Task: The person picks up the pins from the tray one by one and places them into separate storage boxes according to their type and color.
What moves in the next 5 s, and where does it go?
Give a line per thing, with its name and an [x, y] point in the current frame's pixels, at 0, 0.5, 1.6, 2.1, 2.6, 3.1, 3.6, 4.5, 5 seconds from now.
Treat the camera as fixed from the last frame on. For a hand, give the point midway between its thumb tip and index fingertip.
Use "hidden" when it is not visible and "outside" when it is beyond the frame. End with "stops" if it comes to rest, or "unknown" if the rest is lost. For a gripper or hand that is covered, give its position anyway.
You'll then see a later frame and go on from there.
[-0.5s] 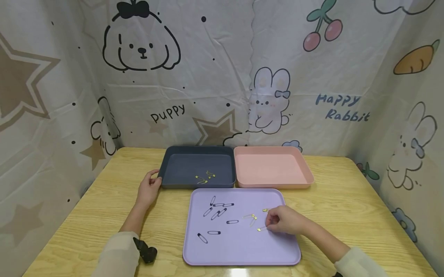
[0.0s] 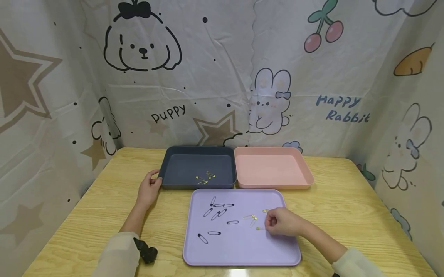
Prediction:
gold safety pin: [260, 229] [254, 208] [229, 170] [222, 165] [220, 164] [225, 171] stops
right hand: [268, 225] [261, 208] [234, 172] [227, 168] [223, 167] [225, 165] [227, 164] [233, 168] [238, 172]

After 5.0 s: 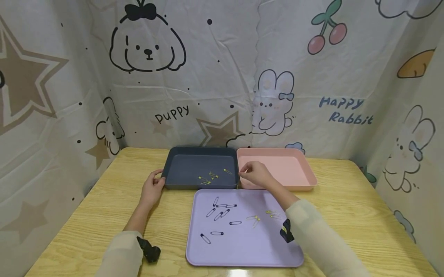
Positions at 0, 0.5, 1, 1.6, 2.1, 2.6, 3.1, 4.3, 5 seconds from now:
gold safety pin: [268, 213] [268, 213] [268, 213] [268, 213] [269, 210] [267, 207] [264, 198] [235, 163] [227, 159]
right hand: [240, 173] [250, 181] [263, 193] [270, 208] [270, 208] [268, 204] [264, 196] [237, 164] [228, 159]

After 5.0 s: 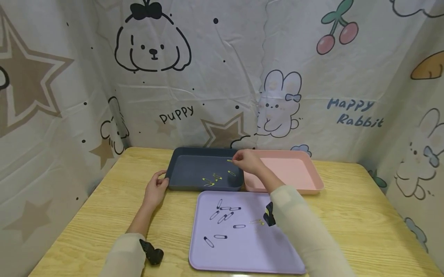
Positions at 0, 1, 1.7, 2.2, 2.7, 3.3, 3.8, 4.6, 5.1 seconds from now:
gold safety pin: [231, 161] [221, 163] [225, 172] stops
right hand: [232, 161] [223, 163] [228, 160] [236, 163] [246, 168] [259, 178] [270, 191] [281, 212] [279, 213]

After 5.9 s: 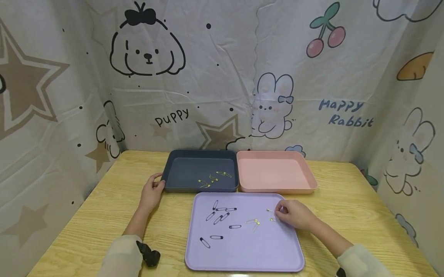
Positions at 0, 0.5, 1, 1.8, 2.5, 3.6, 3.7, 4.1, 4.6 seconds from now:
gold safety pin: [271, 211] [270, 207] [268, 190] [249, 169] [233, 159] [224, 160] [224, 160] [229, 170] [229, 170]
right hand: [274, 211] [274, 203] [271, 192] [252, 170] [237, 161] [227, 161] [227, 160] [232, 159] [238, 162]

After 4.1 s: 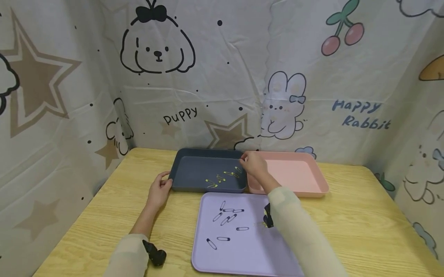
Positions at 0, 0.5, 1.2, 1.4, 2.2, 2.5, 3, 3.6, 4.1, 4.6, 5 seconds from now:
gold safety pin: [283, 223] [283, 223] [283, 223] [283, 223] [283, 223] [283, 223] [283, 223] [281, 223] [281, 213] [272, 185] [260, 171]
right hand: [240, 159] [247, 163] [257, 171] [258, 174] [269, 191] [272, 204] [285, 221] [286, 221] [284, 209] [274, 183] [263, 170]

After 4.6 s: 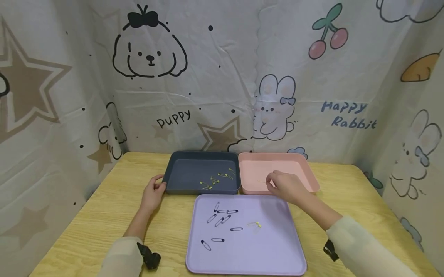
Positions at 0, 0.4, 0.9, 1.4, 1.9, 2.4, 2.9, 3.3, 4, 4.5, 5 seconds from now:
gold safety pin: [264, 185] [253, 172] [237, 163] [229, 159] [222, 161] [221, 165] [225, 170] stops
right hand: [267, 183] [255, 170] [241, 164] [234, 161] [227, 162] [227, 164] [227, 161] [232, 162] [241, 171] [249, 180] [254, 192]

